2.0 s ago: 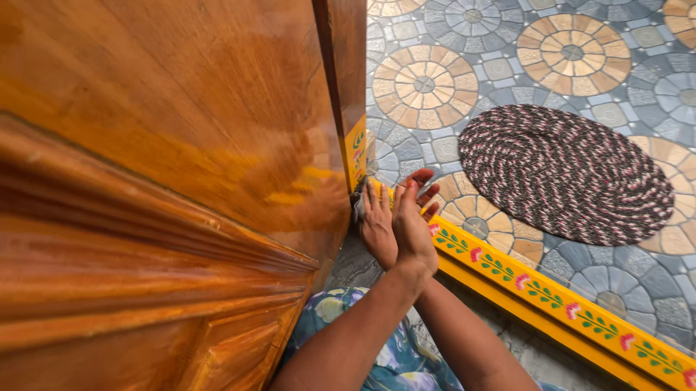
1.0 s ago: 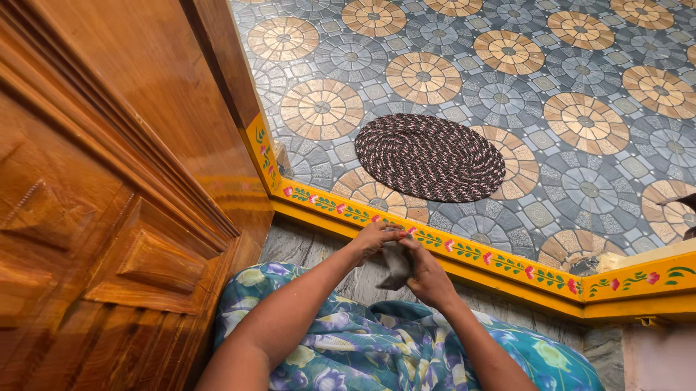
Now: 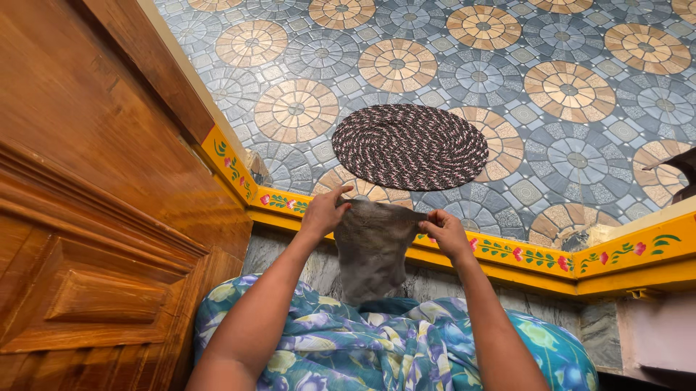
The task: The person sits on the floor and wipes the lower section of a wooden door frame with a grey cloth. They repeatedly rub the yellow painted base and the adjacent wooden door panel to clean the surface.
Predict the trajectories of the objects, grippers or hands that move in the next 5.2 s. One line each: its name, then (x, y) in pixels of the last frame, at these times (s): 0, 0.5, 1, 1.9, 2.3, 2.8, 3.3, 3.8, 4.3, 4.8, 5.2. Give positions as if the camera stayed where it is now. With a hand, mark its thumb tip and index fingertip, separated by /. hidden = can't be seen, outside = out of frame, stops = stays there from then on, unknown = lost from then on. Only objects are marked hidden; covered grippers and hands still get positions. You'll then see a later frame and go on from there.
grey cloth: (373, 248) (381, 239) (419, 238) (298, 207) (419, 235) (323, 217) (283, 204) (403, 237) (438, 241) (465, 239) (418, 232)
left hand: (351, 208)/(351, 188) (415, 254)/(412, 221) (455, 255)/(449, 221) (332, 225)/(322, 192) (451, 254)/(440, 218) (357, 230)/(343, 198) (309, 216)/(297, 187) (440, 250)/(420, 213) (407, 235)/(382, 210) (406, 230)/(377, 212) (401, 226)/(376, 210)
right hand: (419, 225)/(420, 225) (442, 223)/(451, 214) (472, 222)/(474, 226) (474, 222)/(476, 224) (472, 219)/(475, 222) (472, 219)/(475, 225) (466, 213)/(469, 216) (464, 219)/(471, 222) (418, 225)/(428, 211) (460, 215)/(467, 216) (403, 215)/(413, 206)

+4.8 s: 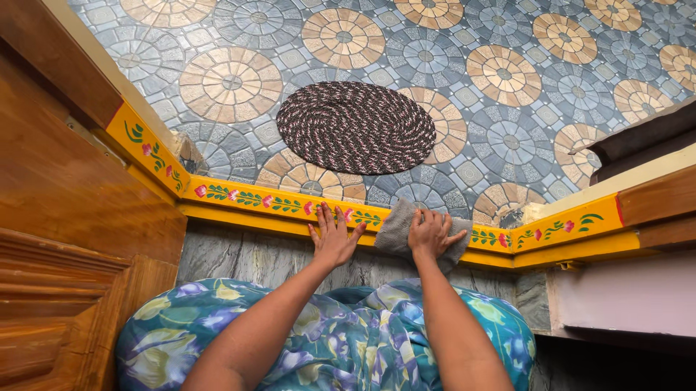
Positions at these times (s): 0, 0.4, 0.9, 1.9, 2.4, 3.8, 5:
grey cloth: (419, 234) (376, 228) (465, 242) (356, 225) (464, 242) (417, 244) (245, 205)
left hand: (364, 226)/(334, 206) (359, 221)/(333, 204) (359, 220)/(336, 205) (355, 214)/(332, 198) (360, 215)/(340, 201) (368, 269)/(363, 226) (308, 196)/(284, 174)
right hand: (415, 211)/(421, 211) (362, 211)/(371, 202) (469, 218)/(502, 222) (337, 233)/(365, 214) (472, 219)/(508, 229) (401, 244)/(405, 208) (240, 212)/(238, 178)

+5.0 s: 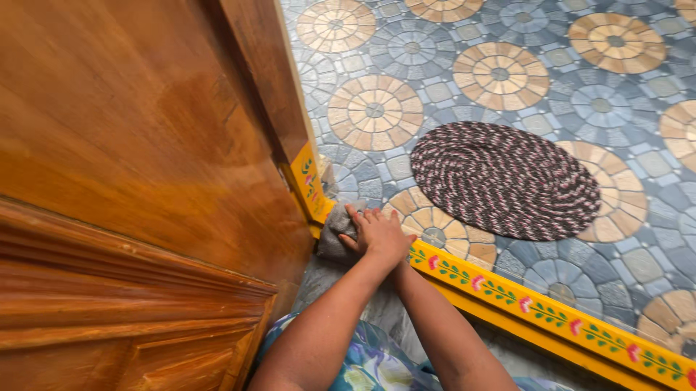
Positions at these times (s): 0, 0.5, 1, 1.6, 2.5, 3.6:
grey cloth: (350, 232) (473, 283) (647, 373) outside (576, 303) outside
left hand: (415, 238)/(394, 209) (443, 305)/(440, 257) (433, 308)/(436, 259) (434, 307)/(438, 262) (480, 290)/(480, 271) outside
right hand: (344, 238)/(349, 204) (454, 284)/(465, 249) (629, 366)/(652, 325) outside (603, 315)/(603, 302) outside

